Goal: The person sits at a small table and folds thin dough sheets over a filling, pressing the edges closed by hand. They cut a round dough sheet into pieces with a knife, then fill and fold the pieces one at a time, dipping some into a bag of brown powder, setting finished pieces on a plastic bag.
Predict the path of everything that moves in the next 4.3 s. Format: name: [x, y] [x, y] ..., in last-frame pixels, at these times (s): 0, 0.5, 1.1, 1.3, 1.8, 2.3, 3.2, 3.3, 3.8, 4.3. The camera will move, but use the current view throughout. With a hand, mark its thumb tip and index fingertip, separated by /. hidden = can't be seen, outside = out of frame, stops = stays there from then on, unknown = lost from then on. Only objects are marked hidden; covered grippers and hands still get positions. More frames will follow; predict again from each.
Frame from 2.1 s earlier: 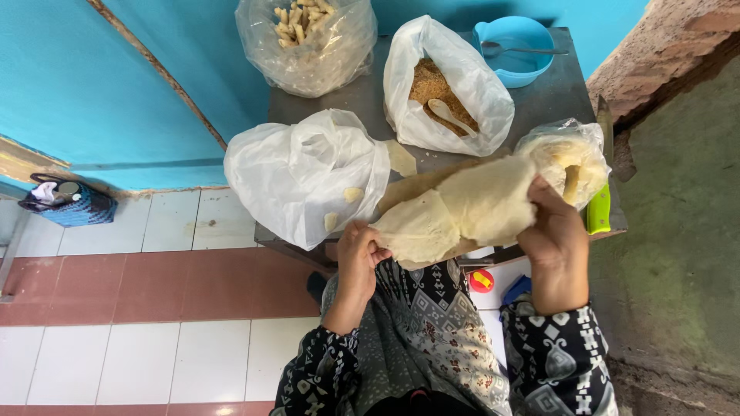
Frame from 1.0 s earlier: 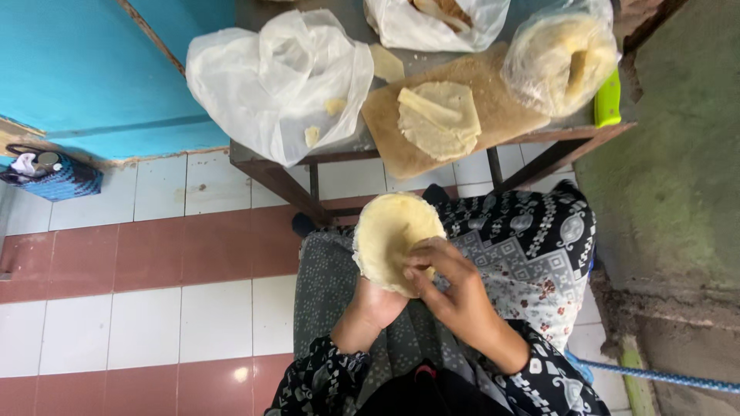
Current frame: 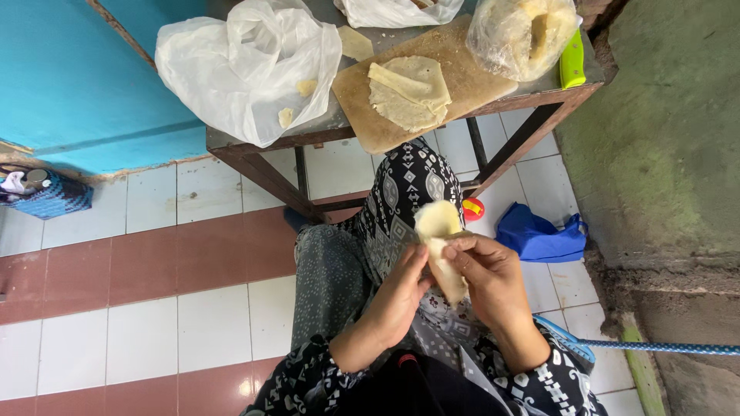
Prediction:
thin round dough sheet: [441, 243] [441, 234] [453, 239] [484, 212] [518, 214] outside [290, 38] stops
thin round dough sheet: hidden hidden [401, 246] [378, 222] [391, 112] [306, 128] [287, 256] [270, 284] hidden hidden
left hand: [418, 245]/[437, 233] [421, 262]/[426, 240] [369, 243]/[390, 229] [320, 206]/[344, 194] [369, 85]/[373, 75] [284, 119]/[300, 110] [282, 223]/[295, 234] [267, 246]/[273, 252] [329, 303]/[324, 313] [341, 230]/[335, 240]
right hand: [454, 253]/[450, 248] [436, 258]/[432, 253] [490, 228]/[474, 221] [547, 218]/[533, 201] [577, 207]/[564, 196] [318, 34]/[313, 20] [535, 201]/[533, 205] [521, 263]/[523, 271] [477, 279]/[478, 287] [461, 223]/[462, 230]

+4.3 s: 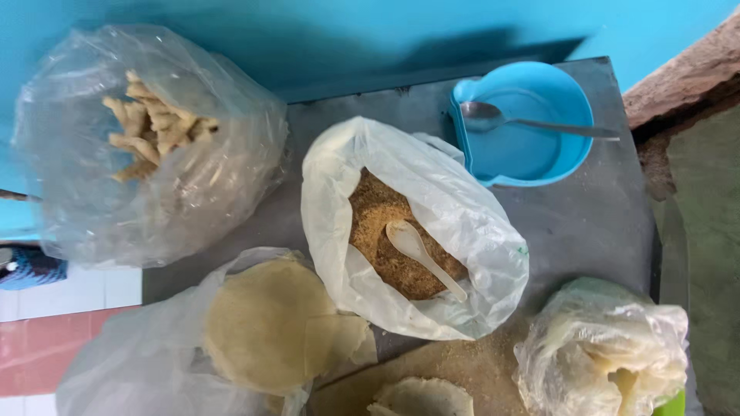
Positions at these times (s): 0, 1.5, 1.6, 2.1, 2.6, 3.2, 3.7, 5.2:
thin round dough sheet: [423, 400] [423, 400] [423, 400] [426, 411] outside outside outside outside
thin round dough sheet: hidden outside outside [306, 371] outside outside outside [302, 373]
left hand: [337, 378]/[330, 385] outside outside [311, 286]/[308, 255] [370, 389]/[379, 383] [373, 388]/[370, 375] [394, 399]/[392, 391] [284, 398]/[296, 374]
right hand: [478, 375]/[478, 381] outside [481, 409]/[476, 388] [444, 361]/[452, 347] outside/[458, 373] [512, 408]/[506, 372] [510, 398]/[527, 368] [329, 372]/[326, 361]

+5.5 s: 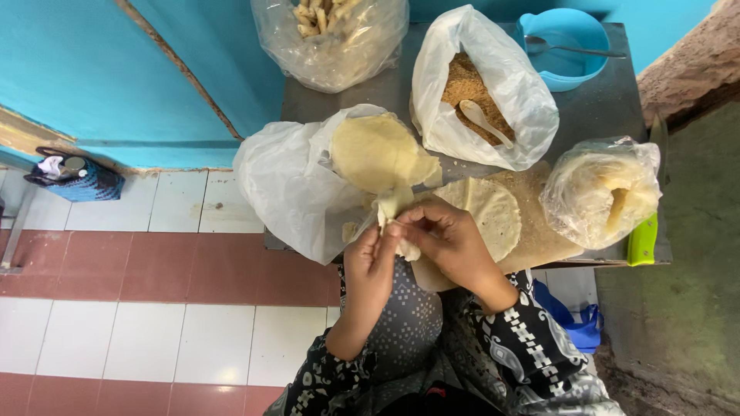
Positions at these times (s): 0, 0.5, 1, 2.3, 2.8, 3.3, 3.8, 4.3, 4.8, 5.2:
thin round dough sheet: [395, 222] [360, 186] [370, 172] [372, 168] [399, 191] [484, 285] [472, 229] [483, 221] stops
thin round dough sheet: hidden [535, 225] [445, 241] [477, 226] [477, 226] [477, 226] hidden hidden hidden hidden
left hand: [393, 231]/[402, 225] [334, 158]/[344, 153] [419, 235]/[427, 225] [354, 170]/[334, 148] [384, 175]/[379, 174] [450, 252]/[444, 244] [441, 196]/[434, 197] [441, 199]/[432, 196] [439, 194]/[434, 190] [436, 200]/[431, 197]
right hand: [404, 234]/[400, 225] [585, 211]/[572, 197] [466, 296]/[464, 259] [513, 206]/[523, 186] [406, 181]/[410, 152] [506, 253]/[504, 251] [490, 200]/[505, 191] [453, 258]/[460, 245] [462, 252]/[462, 243] [455, 271]/[455, 259]

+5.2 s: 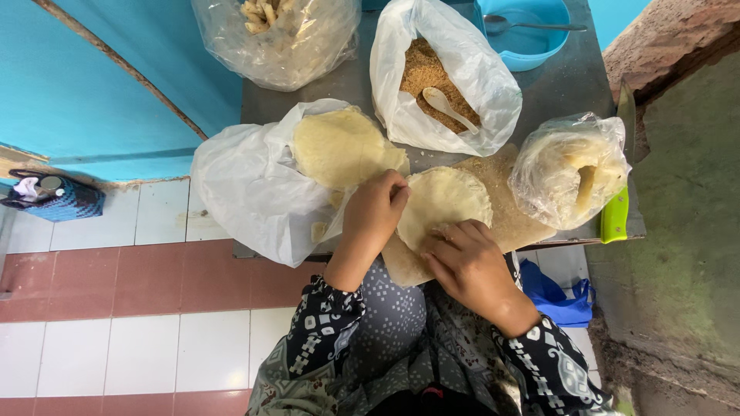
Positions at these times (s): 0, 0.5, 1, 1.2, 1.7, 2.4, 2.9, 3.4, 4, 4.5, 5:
thin round dough sheet: [340, 148] [340, 148] [340, 148] [346, 144] [324, 138] [335, 148] [350, 154] [342, 108] [328, 179] [328, 179] [332, 170]
thin round dough sheet: hidden hidden hidden hidden hidden hidden [302, 168] [186, 178] [442, 265] [446, 215] [436, 211]
left hand: [408, 188]/[402, 186] [414, 191]/[410, 189] [404, 190]/[401, 182] [327, 154]/[317, 142] [311, 138]/[304, 138] [343, 157]/[335, 131] [304, 159]/[318, 156] [193, 169]/[197, 155] [417, 249]/[416, 238] [419, 183]/[415, 177] [349, 174]/[343, 145]
right hand: [429, 259]/[427, 247] [469, 198]/[476, 193] [497, 191]/[503, 180] [501, 202]/[511, 189] [334, 195]/[336, 169] [366, 140]/[358, 133] [386, 135]/[380, 128] [348, 146]/[343, 138] [471, 251]/[467, 246] [468, 191]/[478, 186] [496, 186]/[511, 170]

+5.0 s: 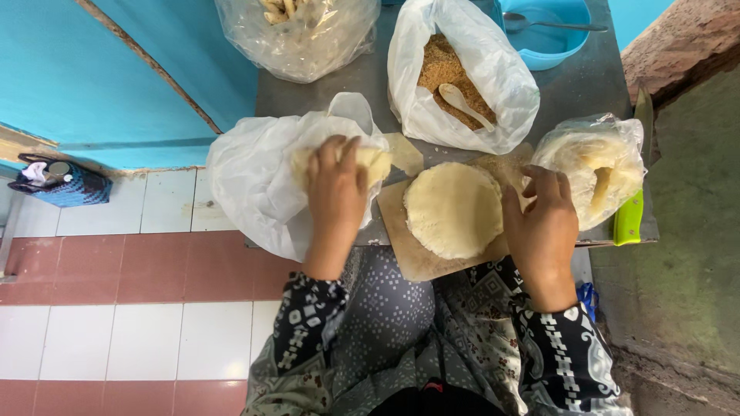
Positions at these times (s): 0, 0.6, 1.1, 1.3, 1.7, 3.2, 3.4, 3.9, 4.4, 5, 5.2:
thin round dough sheet: [345, 165] [354, 204] [334, 158] [342, 158] [360, 199] [364, 181] [392, 173] [322, 176] [332, 184] stops
thin round dough sheet: hidden hidden hidden hidden hidden [327, 190] [300, 198] [338, 238] [454, 243] [455, 211] [454, 210]
left hand: [361, 170]/[356, 141] [325, 153]/[345, 150] [310, 178]/[335, 164] [325, 189]/[339, 171] [345, 198]/[345, 191] [298, 193]/[305, 190] [247, 202]/[264, 186] [329, 220]/[321, 207] [432, 214]/[433, 215] [432, 178]/[429, 171] [436, 177]/[428, 159]
right hand: [508, 187]/[524, 171] [386, 173]/[376, 157] [332, 191]/[337, 171] [341, 187]/[343, 175] [361, 193]/[359, 189] [401, 166]/[387, 168] [453, 153]/[436, 150] [370, 194]/[363, 168] [494, 223]/[493, 222] [489, 185]/[493, 180] [494, 187]/[501, 182]

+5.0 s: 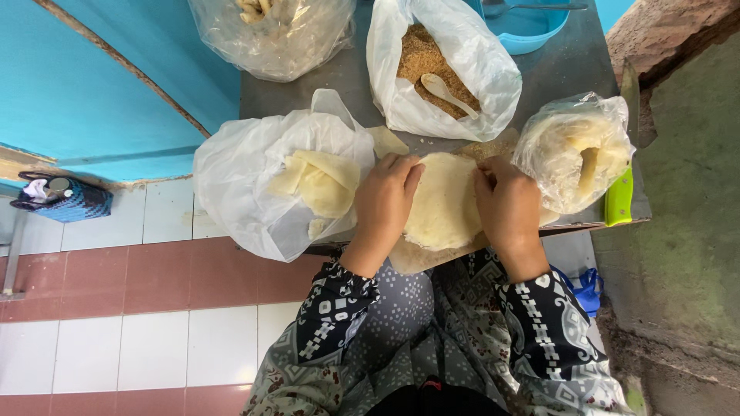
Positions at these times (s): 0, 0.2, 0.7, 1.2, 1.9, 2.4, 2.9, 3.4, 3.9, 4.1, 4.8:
thin round dough sheet: [317, 181] [317, 181] [317, 181] [317, 181] [317, 181] [317, 181] [317, 181] [335, 147] [431, 200] [450, 223] [452, 218]
thin round dough sheet: [444, 201] [444, 200] [451, 196] [446, 190] [438, 192] [446, 183] stops
left hand: [420, 169]/[416, 163] [424, 168]/[415, 150] [414, 164]/[410, 141] [406, 215]/[401, 201] [406, 195]/[400, 195] [436, 201]/[435, 173] [459, 224]/[442, 173] [452, 211]/[442, 167] [401, 186]/[384, 149] [412, 188]/[424, 176] [415, 200]/[415, 193]
right hand: [477, 173]/[482, 168] [483, 175]/[490, 169] [502, 165]/[508, 151] [431, 212]/[435, 206] [417, 236]/[411, 219] [460, 255]/[454, 234] [379, 184]/[370, 171] [353, 105]/[354, 99] [424, 146]/[415, 124] [443, 163]/[448, 158] [474, 187]/[476, 178]

